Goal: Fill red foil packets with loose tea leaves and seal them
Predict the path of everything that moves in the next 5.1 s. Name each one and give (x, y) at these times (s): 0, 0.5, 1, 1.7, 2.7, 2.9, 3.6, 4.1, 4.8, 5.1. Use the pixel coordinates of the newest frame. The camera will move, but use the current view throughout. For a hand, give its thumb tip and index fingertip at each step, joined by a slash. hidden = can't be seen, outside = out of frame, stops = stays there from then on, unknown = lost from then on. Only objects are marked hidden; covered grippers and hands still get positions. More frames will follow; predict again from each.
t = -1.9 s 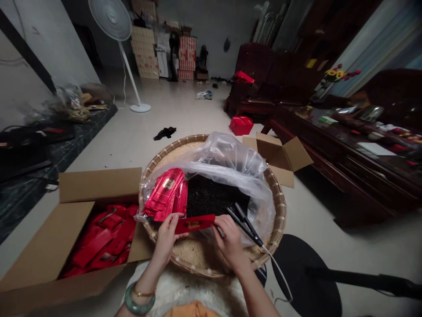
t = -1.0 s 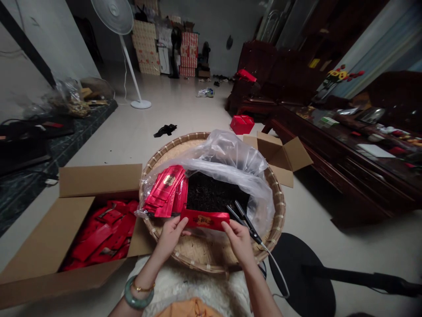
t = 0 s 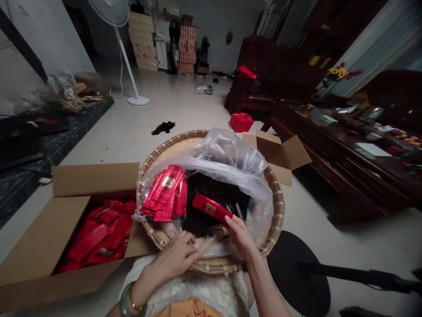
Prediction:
red foil packet with gold label: (212, 209) (208, 226) (209, 229) (210, 237) (194, 230) (194, 234) (199, 228) (203, 228) stops
left hand: (197, 253)/(197, 254) (192, 229)/(205, 215) (196, 234)/(207, 219) (200, 243)/(210, 225) (194, 235)/(194, 219) (193, 237)/(192, 219) (200, 232)/(197, 213) (193, 234)/(200, 214) (195, 239)/(204, 221) (195, 235)/(202, 218)
right hand: (225, 216)/(219, 213) (213, 222)/(205, 223) (219, 214)/(205, 225) (216, 226)/(204, 233) (245, 315)/(243, 307) (252, 314)/(245, 306) (236, 237)/(227, 226) (200, 237)/(201, 237) (204, 228)/(200, 239) (206, 217)/(195, 233)

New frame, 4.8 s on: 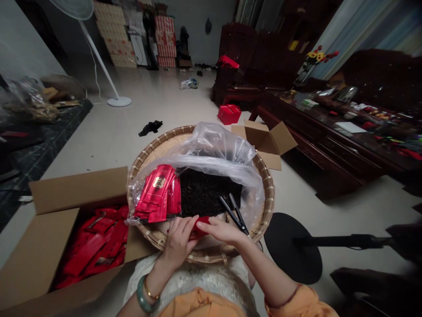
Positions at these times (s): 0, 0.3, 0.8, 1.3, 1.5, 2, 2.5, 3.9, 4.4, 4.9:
red foil packet with gold label: (200, 226) (199, 224) (188, 221) (187, 215) (188, 218) (185, 218) (192, 217) (206, 209) (210, 213) (208, 216)
handful of dark tea leaves: hidden hidden hidden hidden hidden (212, 205) (215, 199) (224, 192) (224, 190) (216, 190)
left hand: (192, 234)/(198, 215) (191, 230)/(197, 213) (186, 224)/(185, 207) (194, 215)/(182, 199) (190, 217)/(185, 203) (179, 212)/(179, 213) (188, 218)/(192, 216) (203, 206)/(205, 206) (210, 208)/(214, 208) (210, 208)/(212, 209)
right hand: (198, 222)/(196, 233) (200, 212)/(191, 228) (218, 214)/(214, 209) (197, 215)/(202, 188) (201, 212)/(201, 192) (214, 192)/(214, 189) (220, 192)/(216, 190) (228, 183)/(226, 179) (229, 177)/(226, 178) (225, 177)/(218, 177)

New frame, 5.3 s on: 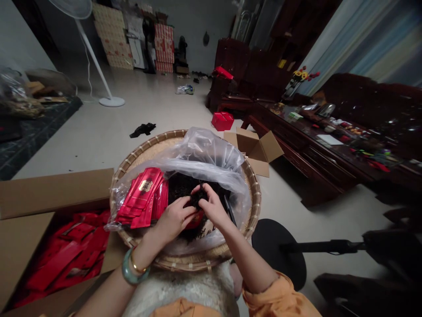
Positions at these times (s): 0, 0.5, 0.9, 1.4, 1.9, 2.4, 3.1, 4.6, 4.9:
red foil packet with gold label: (194, 221) (190, 231) (191, 231) (191, 224) (190, 232) (190, 233) (192, 236) (194, 229) (191, 229)
handful of dark tea leaves: (198, 198) (196, 209) (193, 210) hidden hidden hidden hidden hidden hidden
left hand: (194, 212)/(196, 214) (192, 217)/(193, 215) (191, 216)/(194, 217) (190, 215)/(192, 214) (189, 222)/(192, 224) (187, 226)/(193, 225) (190, 235)/(192, 236) stops
right hand: (201, 203)/(195, 192) (199, 212)/(191, 206) (195, 215)/(189, 209) (196, 216)/(190, 202) (192, 233)/(191, 219) (195, 226)/(191, 221) (195, 233)/(193, 230) (206, 211)/(207, 208) (197, 225)/(193, 220)

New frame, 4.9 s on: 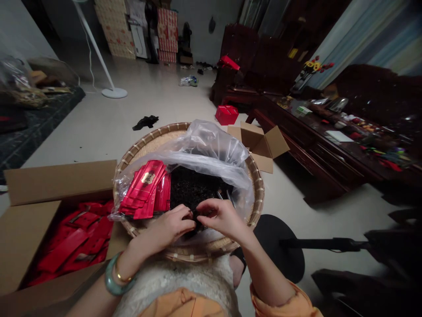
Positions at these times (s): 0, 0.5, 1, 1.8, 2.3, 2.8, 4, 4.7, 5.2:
red foil packet with gold label: (193, 222) (196, 226) (189, 224) (192, 220) (185, 230) (186, 219) (197, 210) (197, 215) (195, 213)
left hand: (192, 227)/(194, 232) (188, 230)/(194, 232) (191, 234)/(190, 204) (195, 237)/(194, 227) (187, 232)/(192, 224) (191, 225)/(188, 218) (192, 207)/(199, 203) (194, 208)/(198, 210) (191, 207)/(195, 208)
right hand: (199, 219)/(195, 213) (203, 226)/(197, 218) (198, 228)/(196, 227) (194, 223)/(192, 221) (203, 226)/(201, 212) (206, 221)/(201, 215) (213, 177)/(202, 179) (203, 180)/(190, 191) (197, 202)/(191, 195)

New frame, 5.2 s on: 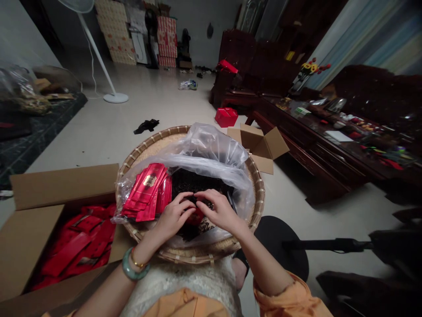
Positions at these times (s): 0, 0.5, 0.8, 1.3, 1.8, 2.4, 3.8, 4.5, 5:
red foil packet with gold label: (196, 214) (195, 221) (194, 226) (193, 222) (191, 227) (192, 220) (191, 228) (192, 226) (192, 234)
left hand: (192, 208)/(196, 209) (196, 206)/(195, 198) (195, 206)/(193, 207) (193, 211)/(192, 212) (194, 211)/(192, 214) (198, 224)/(197, 214) (179, 229)/(195, 219) (195, 232)/(199, 222) (190, 234)/(188, 227)
right hand: (198, 204)/(192, 197) (198, 204)/(201, 206) (195, 210)/(196, 211) (195, 209)/(199, 210) (192, 211)/(196, 212) (195, 204)/(200, 208) (197, 230)/(196, 229) (196, 232)/(201, 229) (197, 236)/(200, 231)

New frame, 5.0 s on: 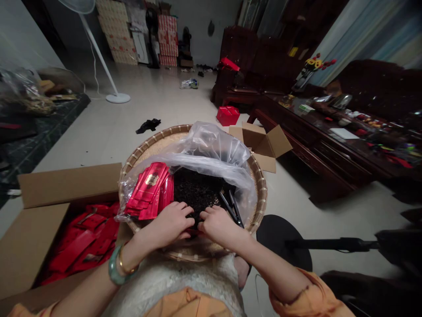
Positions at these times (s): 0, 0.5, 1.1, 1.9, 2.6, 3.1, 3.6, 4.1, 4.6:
red foil packet with gold label: (194, 232) (195, 228) (205, 201) (207, 201) (206, 199) (189, 200) (187, 199) (196, 196) (206, 194)
left hand: (192, 233)/(190, 226) (191, 233)/(186, 229) (194, 197)/(197, 197) (198, 211)/(200, 211) (176, 198)/(183, 192) (184, 196)/(188, 195) (182, 196)/(185, 194) (186, 196)/(188, 193) (189, 196)/(192, 193)
right hand: (199, 235)/(202, 230) (199, 226)/(203, 223) (219, 209)/(208, 200) (228, 198)/(214, 191) (219, 199)/(210, 188) (184, 218)/(190, 190) (191, 208)/(199, 184) (201, 207)/(207, 184) (213, 203)/(215, 181)

